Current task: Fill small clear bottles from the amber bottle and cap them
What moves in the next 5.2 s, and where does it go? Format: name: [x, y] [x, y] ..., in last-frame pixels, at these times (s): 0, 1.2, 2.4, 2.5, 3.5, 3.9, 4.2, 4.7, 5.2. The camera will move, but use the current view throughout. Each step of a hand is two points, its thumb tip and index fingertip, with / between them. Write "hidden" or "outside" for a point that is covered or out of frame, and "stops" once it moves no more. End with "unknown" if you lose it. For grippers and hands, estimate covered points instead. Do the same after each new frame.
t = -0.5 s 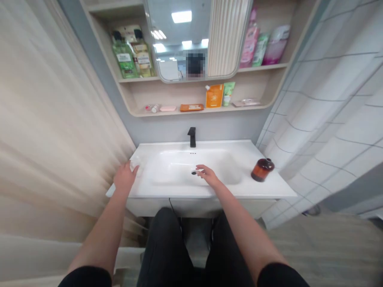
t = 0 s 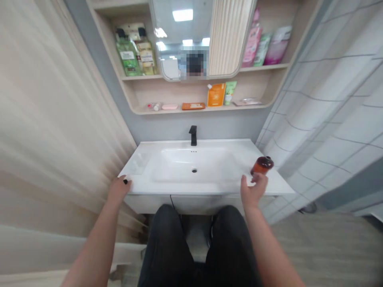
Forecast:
amber bottle: [261, 167] [206, 206] [206, 228] [205, 228] [125, 179] stops
black bottle cap: [126, 181] [204, 194] [200, 218] [200, 218] [120, 171] stops
small clear bottle: hidden hidden hidden hidden [140, 158] [140, 158] [140, 158] [140, 158] [163, 164]
left hand: [129, 180]/[125, 177] [205, 199]/[203, 192] [208, 224]/[204, 211] [207, 223]/[203, 210] [132, 176]/[119, 170] [127, 177]/[112, 173] [157, 178]/[156, 181] [161, 174]/[161, 179] unknown
right hand: [243, 175]/[252, 172] [198, 219]/[207, 193] [197, 248]/[205, 216] [197, 249]/[204, 216] [220, 178]/[220, 175] [225, 173]/[225, 171] [225, 174]/[225, 174] stops

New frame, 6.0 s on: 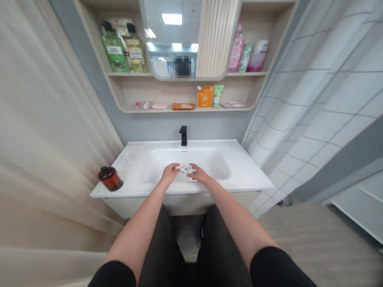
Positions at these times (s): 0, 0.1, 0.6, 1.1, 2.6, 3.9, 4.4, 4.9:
small clear bottle: [187, 170] [188, 169] [187, 174] [187, 172] [187, 172] [190, 169] [190, 168] [210, 163]
white pump cap: [180, 168] [181, 167] [180, 169] [180, 165] [181, 166] [145, 175] [130, 180] hidden
left hand: [182, 169]/[180, 165] [183, 170]/[182, 165] [183, 170]/[182, 167] [183, 174]/[179, 160] [183, 175]/[179, 161] [149, 175]/[145, 173] [133, 181]/[128, 180] [125, 182]/[121, 185]
right hand: [187, 176]/[188, 164] [187, 178]/[188, 165] [186, 180]/[186, 171] [185, 179]/[188, 172] [186, 180]/[187, 171] [189, 176]/[191, 165] [189, 174]/[192, 165] [209, 166]/[215, 161]

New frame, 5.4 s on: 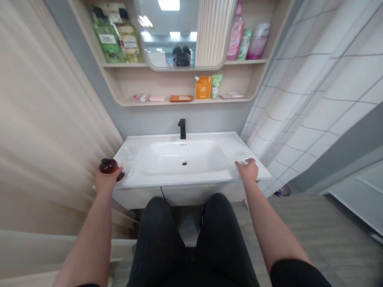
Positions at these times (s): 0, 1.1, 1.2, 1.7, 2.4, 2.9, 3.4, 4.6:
amber bottle: [111, 169] [184, 165] stops
black bottle cap: [105, 162] [183, 157] [184, 157] [183, 156] [182, 157] [184, 157] [153, 155] [118, 169]
left hand: [123, 168]/[104, 167] [188, 167]/[183, 157] [187, 163]/[184, 154] [190, 159]/[185, 154] [187, 158]/[185, 150] [186, 157]/[188, 158] [156, 156]/[153, 155] [188, 171]/[183, 163]
right hand: [236, 162]/[247, 161] [181, 174]/[182, 159] [181, 175]/[183, 159] [181, 175]/[183, 160] [181, 175]/[182, 160] [181, 176]/[183, 162] [182, 176]/[183, 158] [181, 175]/[184, 156]

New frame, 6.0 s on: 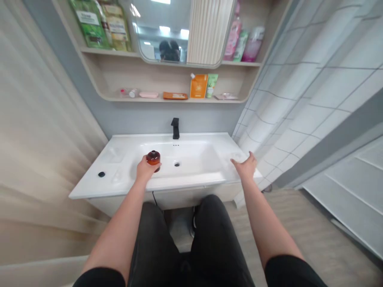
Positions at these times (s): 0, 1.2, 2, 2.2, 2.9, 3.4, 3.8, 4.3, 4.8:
amber bottle: [154, 160] [163, 164] stops
small clear bottle: [236, 159] [180, 166] stops
left hand: [160, 163]/[151, 157] [166, 171]/[163, 160] [163, 169]/[164, 160] [163, 169]/[164, 158] stops
right hand: [232, 159]/[246, 153] [179, 173]/[178, 160] stops

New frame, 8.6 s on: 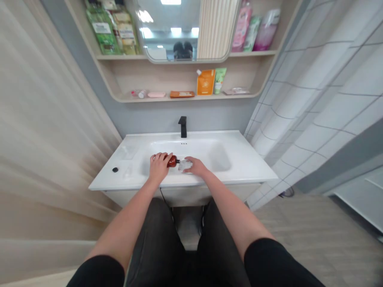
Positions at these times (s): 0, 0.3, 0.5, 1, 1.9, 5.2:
amber bottle: [171, 161] [171, 161] [171, 162] [171, 161] [171, 161] [109, 161]
left hand: [168, 164]/[173, 154] [167, 164]/[173, 154] [167, 164]/[173, 154] [167, 164]/[173, 154] [168, 164]/[174, 155] [122, 168]/[109, 171]

